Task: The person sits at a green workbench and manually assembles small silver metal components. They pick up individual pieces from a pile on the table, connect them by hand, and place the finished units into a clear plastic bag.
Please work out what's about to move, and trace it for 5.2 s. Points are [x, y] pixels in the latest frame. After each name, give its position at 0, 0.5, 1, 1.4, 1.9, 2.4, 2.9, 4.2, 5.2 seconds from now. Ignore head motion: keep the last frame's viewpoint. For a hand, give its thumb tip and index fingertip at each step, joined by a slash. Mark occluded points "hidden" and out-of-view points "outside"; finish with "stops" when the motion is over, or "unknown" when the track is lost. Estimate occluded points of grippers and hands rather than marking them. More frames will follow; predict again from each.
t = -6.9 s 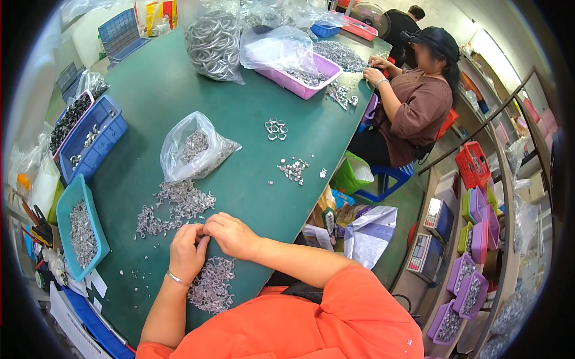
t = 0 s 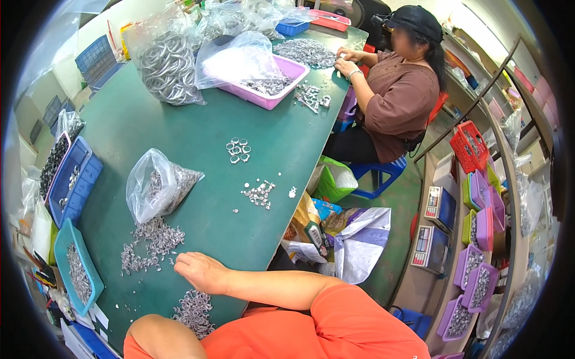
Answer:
right hand: [186, 274]/[181, 271] [185, 274]/[179, 271] [185, 272]/[178, 268] [186, 274]/[183, 272] [183, 274]/[181, 273] [184, 270]/[179, 267] [188, 271]/[181, 268] [205, 258]/[200, 256] [200, 257]/[191, 253]

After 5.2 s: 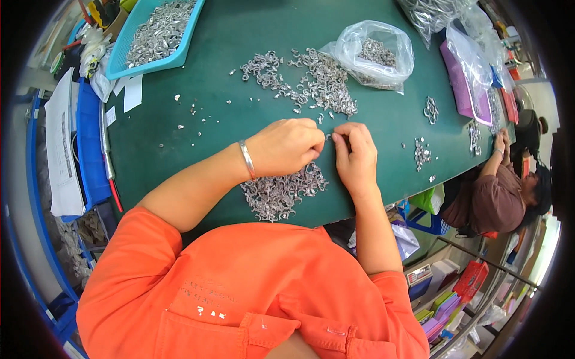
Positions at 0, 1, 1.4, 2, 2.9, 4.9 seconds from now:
left hand: [313, 152]/[313, 150] [297, 122]/[297, 117] [283, 130]/[284, 125] [274, 132]/[271, 128] [291, 160]/[294, 149] [294, 129]/[291, 127]
right hand: [334, 139]/[334, 129] [330, 135]/[331, 126] [318, 138]/[312, 129] [323, 125]/[320, 115] [319, 141]/[315, 137] [321, 156]/[324, 145]

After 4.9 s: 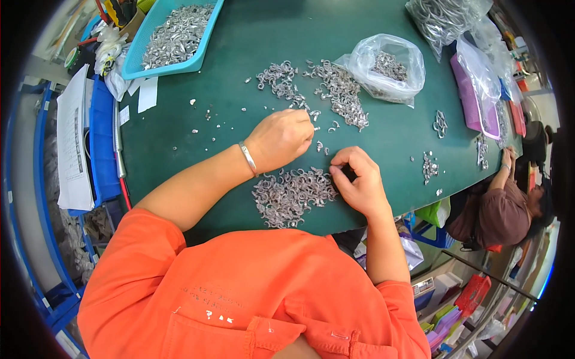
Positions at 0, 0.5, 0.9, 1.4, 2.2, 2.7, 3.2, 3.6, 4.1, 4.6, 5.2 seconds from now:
left hand: [307, 140]/[304, 138] [292, 163]/[298, 162] [308, 160]/[309, 156] [303, 141]/[303, 137] [298, 139]/[301, 129] [298, 140]/[297, 134] [190, 51]/[188, 46] [307, 162]/[307, 160] [295, 128]/[295, 123] [294, 156]/[296, 148] [287, 112]/[292, 104]
right hand: [332, 167]/[336, 157] [321, 154]/[325, 142] [329, 157]/[330, 150] [331, 145]/[323, 129] [319, 126]/[320, 120] [327, 126]/[320, 114] [327, 138]/[324, 131] [323, 124]/[311, 112] [336, 138]/[332, 130] [331, 164]/[329, 157] [311, 123]/[297, 113]

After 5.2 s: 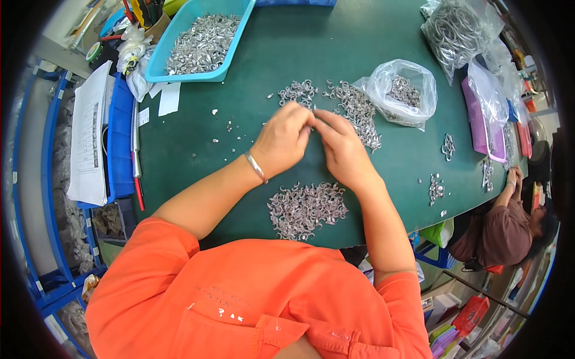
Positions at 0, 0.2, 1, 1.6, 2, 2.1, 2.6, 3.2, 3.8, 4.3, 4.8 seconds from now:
left hand: [304, 130]/[309, 122] [290, 116]/[298, 103] [311, 149]/[312, 144] [318, 153]/[321, 147] [313, 151]/[314, 148] [314, 151]/[315, 148] [306, 183]/[309, 181] [309, 153]/[310, 144] [312, 147]/[313, 137] [309, 144]/[312, 136] [299, 138]/[302, 133]
right hand: [326, 141]/[313, 131] [338, 145]/[323, 133] [351, 164]/[354, 161] [333, 173]/[334, 166] [342, 157]/[344, 153] [339, 157]/[343, 151] [337, 186]/[330, 178] [344, 159]/[347, 154] [334, 152]/[323, 139] [347, 156]/[342, 147] [344, 154]/[346, 150]

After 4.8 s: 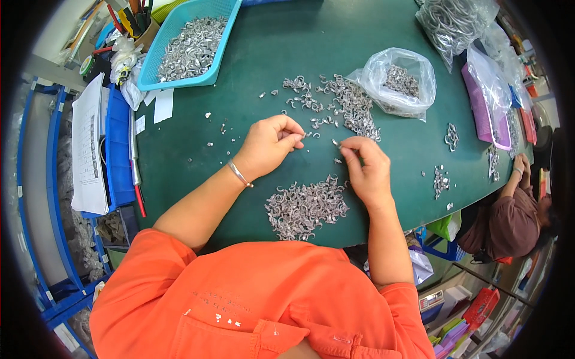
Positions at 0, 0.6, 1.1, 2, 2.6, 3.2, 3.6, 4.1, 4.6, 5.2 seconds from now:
bunch of small silver metal pieces: [304, 208] [304, 208] [304, 208] [295, 205] [343, 182] [314, 165] [326, 160] [409, 80] hidden hidden
small cluster of silver metal pieces: hidden hidden hidden hidden [306, 218] [306, 218] [306, 218] [306, 218] [306, 218] [275, 210]
left hand: [297, 136]/[300, 131] [310, 135]/[310, 130] [319, 197]/[323, 194] [290, 212]/[287, 185] [292, 168]/[300, 164] [303, 131]/[319, 124] [330, 116]/[345, 109] [403, 39]/[403, 56] [316, 159]/[317, 123] [264, 197]/[255, 180]
right hand: [344, 150]/[346, 146] [346, 153]/[348, 144] [344, 195]/[339, 186] [293, 209]/[290, 192] [358, 151]/[351, 141] [336, 152]/[351, 132] [346, 133]/[334, 122] [428, 50]/[411, 51] [385, 104]/[389, 81] [275, 217]/[277, 162]

